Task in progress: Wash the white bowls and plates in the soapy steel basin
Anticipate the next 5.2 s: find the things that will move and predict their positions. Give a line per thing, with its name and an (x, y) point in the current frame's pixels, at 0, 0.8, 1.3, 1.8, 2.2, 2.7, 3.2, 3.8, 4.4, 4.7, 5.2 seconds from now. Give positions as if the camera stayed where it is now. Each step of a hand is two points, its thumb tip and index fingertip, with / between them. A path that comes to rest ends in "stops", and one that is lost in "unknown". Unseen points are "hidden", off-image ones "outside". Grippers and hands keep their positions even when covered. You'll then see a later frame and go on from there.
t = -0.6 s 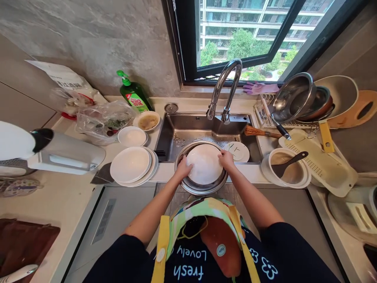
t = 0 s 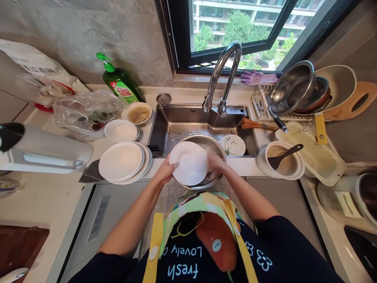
white dishcloth: hidden (199, 157) (186, 158) (198, 158) (186, 161) (201, 154) (180, 157) (202, 152) (186, 168) (201, 167) (195, 169)
left hand: (179, 164)/(178, 151) (184, 172)/(180, 154) (187, 175)/(191, 163) (187, 174)/(187, 158) (186, 173)/(188, 158) (185, 173)/(184, 156) (186, 173)/(188, 161) (184, 173)/(186, 156) (178, 155)/(189, 157) (179, 154)/(187, 155) (178, 154)/(185, 154)
right hand: (207, 166)/(206, 157) (200, 158)/(203, 155) (189, 161)/(183, 153) (202, 161)/(200, 159) (190, 164)/(185, 159) (203, 158)/(201, 152) (183, 160)/(178, 154) (200, 160)/(198, 154) (187, 171)/(185, 169) (201, 172)/(201, 173) (195, 174)/(196, 175)

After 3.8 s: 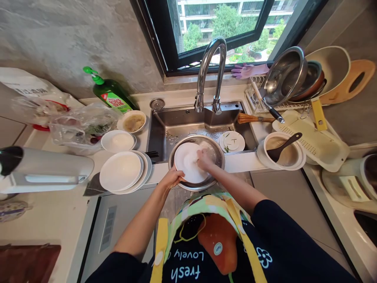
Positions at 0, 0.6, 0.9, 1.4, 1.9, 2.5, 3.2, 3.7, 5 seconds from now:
white dishcloth: (201, 153) (185, 170) (201, 168) (195, 171) (191, 157) (200, 157) (180, 158) (201, 163) (199, 148)
left hand: (184, 176)/(185, 158) (177, 159)/(188, 159) stops
right hand: (200, 161)/(197, 155) (187, 173)/(184, 172) (201, 173)/(202, 174) (195, 176)/(197, 177) (192, 157)/(190, 154) (201, 160)/(200, 157) (180, 159)/(178, 156) (199, 164)/(201, 160) (200, 149)/(199, 145)

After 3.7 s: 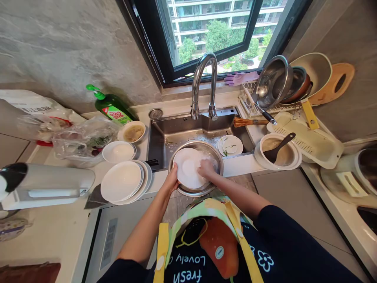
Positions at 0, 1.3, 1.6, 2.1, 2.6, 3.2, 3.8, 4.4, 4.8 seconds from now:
white dishcloth: (200, 168) (198, 153) (183, 157) (192, 172) (185, 164) (202, 157) (189, 156) (188, 175) (199, 163)
left hand: (176, 163)/(183, 162) (176, 165)/(179, 163) (185, 177)/(184, 166) (180, 180)/(179, 162) (183, 180)/(182, 164) (181, 180)/(177, 163) (184, 182)/(183, 166) stops
right hand: (199, 169)/(201, 166) (199, 155)/(198, 150) (185, 157)/(182, 151) (191, 178)/(191, 176) (187, 165)/(183, 161) (200, 164)/(199, 160) (193, 157)/(189, 153) (189, 178)/(187, 176) (196, 168)/(196, 163)

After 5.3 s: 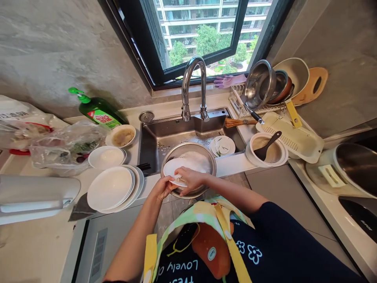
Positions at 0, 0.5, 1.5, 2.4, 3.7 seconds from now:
white dishcloth: hidden hidden hidden (193, 161) (171, 161)
left hand: (175, 181)/(176, 169) (170, 162)/(175, 161) (166, 168)/(166, 164) (172, 166)/(168, 159) (177, 171)/(176, 172)
right hand: (182, 191)/(174, 178) (182, 167)/(182, 159) (198, 152)/(197, 155) (196, 170)/(194, 161) (176, 163)/(172, 160)

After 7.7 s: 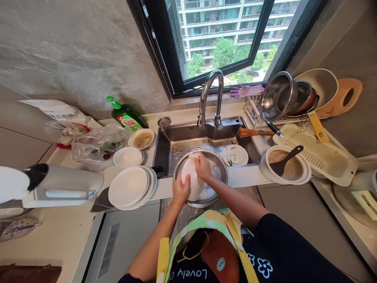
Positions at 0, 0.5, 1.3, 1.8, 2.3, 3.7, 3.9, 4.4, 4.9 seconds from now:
white dishcloth: (195, 157) (188, 160) (202, 162) (209, 163) (202, 161) (200, 158) (193, 161) (204, 156) (208, 166)
left hand: (189, 176)/(188, 179) (188, 177)/(187, 177) (182, 173)/(183, 173) (184, 179)/(184, 174) (185, 169)/(184, 171) (188, 174)/(187, 173) (189, 174)/(187, 173) (187, 173)/(187, 173) (185, 177)/(185, 175)
right hand: (197, 159)/(194, 154) (192, 165)/(188, 159) unknown

